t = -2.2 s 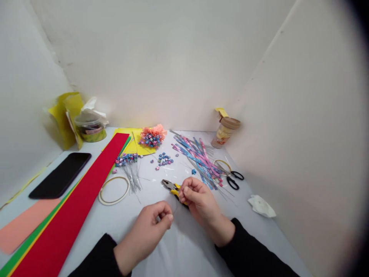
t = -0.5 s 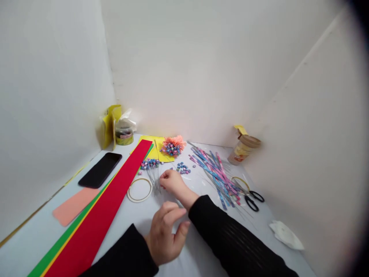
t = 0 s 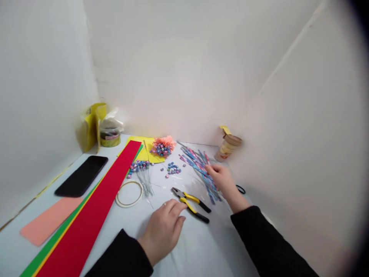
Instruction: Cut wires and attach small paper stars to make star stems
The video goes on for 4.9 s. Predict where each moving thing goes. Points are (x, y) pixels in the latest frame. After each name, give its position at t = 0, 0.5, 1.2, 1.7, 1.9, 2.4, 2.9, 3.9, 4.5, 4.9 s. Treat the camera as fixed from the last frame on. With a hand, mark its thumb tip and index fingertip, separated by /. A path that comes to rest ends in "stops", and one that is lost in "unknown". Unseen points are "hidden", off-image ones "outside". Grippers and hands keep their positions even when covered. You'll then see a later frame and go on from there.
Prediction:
yellow and black pliers: (189, 202) (189, 202) (189, 202) (187, 199) (189, 199) (200, 197) (191, 206) (189, 207) (196, 209) (196, 205)
thin silver wire: hidden hidden (182, 197) (157, 186) (160, 189) (165, 195) (174, 197) stops
left hand: (181, 217)/(188, 208) (180, 214)/(187, 208) (175, 194)/(174, 199) (166, 185)/(165, 191) (168, 187)/(167, 192) (169, 192)/(170, 197) (172, 198)/(177, 198) (173, 199)/(176, 200) (171, 197)/(175, 203) (170, 198)/(174, 204)
right hand: (205, 167)/(205, 175) (199, 180)/(201, 179) (194, 204)/(191, 208) (190, 215)/(193, 210) (194, 207)/(193, 207) (196, 210)/(197, 210) (194, 214)/(186, 207) (195, 215)/(185, 210) (194, 227)/(196, 234) (194, 222)/(188, 220)

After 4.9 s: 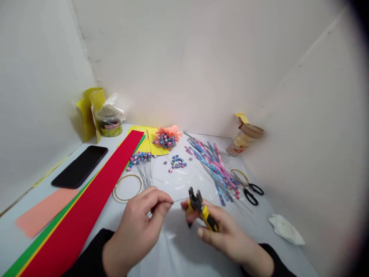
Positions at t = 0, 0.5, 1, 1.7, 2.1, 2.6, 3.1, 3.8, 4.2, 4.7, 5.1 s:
yellow and black pliers: (201, 210) (207, 203) (206, 205) (204, 200) (188, 205) stops
thin silver wire: (175, 202) (176, 203) (177, 205) (177, 205) (174, 205) (184, 213) (189, 205) (202, 193) (198, 206) (195, 205) (195, 206)
light blue paper star: hidden hidden hidden hidden hidden hidden hidden (181, 166) (188, 200) (187, 205) (187, 205)
left hand: (168, 201)/(172, 208) (166, 205)/(173, 207) (169, 207)/(176, 212) (166, 207)/(174, 208) (169, 206)/(175, 202) (177, 217)/(180, 219) (185, 198)/(188, 205) (183, 169)/(182, 168) (190, 201)/(188, 196) (190, 204)/(191, 201) (191, 205)/(190, 202)
right hand: (198, 233)/(190, 227) (207, 208)/(200, 199) (208, 209)/(199, 200) (200, 206)/(197, 199) (184, 220)/(191, 212) (192, 214)/(186, 217) (198, 203)/(192, 206) (209, 198)/(199, 195) (206, 208)/(198, 206) (202, 211)/(195, 209) (202, 212)/(195, 211)

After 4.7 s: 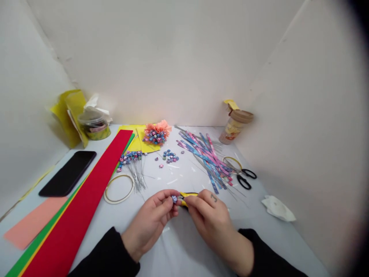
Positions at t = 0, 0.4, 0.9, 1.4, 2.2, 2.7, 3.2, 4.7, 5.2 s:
thin silver wire: (183, 199) (183, 199) (183, 199) (184, 200) (182, 203) (183, 204) (184, 207) stops
light blue paper star: (175, 199) (175, 200) (175, 200) (175, 201) (175, 202) (177, 203) (179, 207) stops
left hand: (177, 198)/(179, 195) (178, 199)/(178, 196) (178, 200)/(178, 197) (178, 200)/(179, 197) (178, 201)/(178, 199) (180, 204)/(179, 199) (181, 208)/(182, 203) (182, 211)/(182, 208) (180, 210)/(180, 205)
right hand: (190, 203)/(183, 202) (190, 204)/(184, 204) (191, 203)/(184, 204) (192, 204)/(184, 205) (188, 205)/(183, 210) (187, 204)/(184, 212) (188, 209)/(187, 216) (191, 212)/(187, 221) (189, 210)/(188, 220)

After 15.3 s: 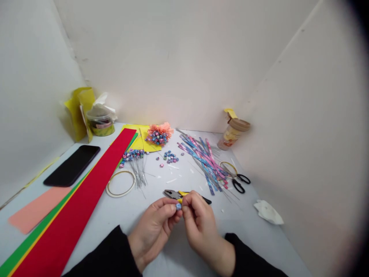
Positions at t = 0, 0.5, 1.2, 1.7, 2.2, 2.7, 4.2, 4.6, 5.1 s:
left hand: (180, 208)/(177, 205) (180, 206)/(176, 204) (177, 206)/(174, 202) (176, 204)/(174, 200) (179, 201)/(177, 199) (174, 201)/(178, 202) (168, 200)/(172, 207) (170, 203)/(174, 210) (169, 209)/(178, 213)
right hand: (185, 206)/(184, 214) (186, 206)/(184, 214) (185, 204)/(184, 210) (186, 205)/(181, 205) (185, 199)/(185, 207) (188, 200)/(182, 204) (192, 203)/(182, 208) (191, 203)/(180, 203) (194, 208)/(182, 213)

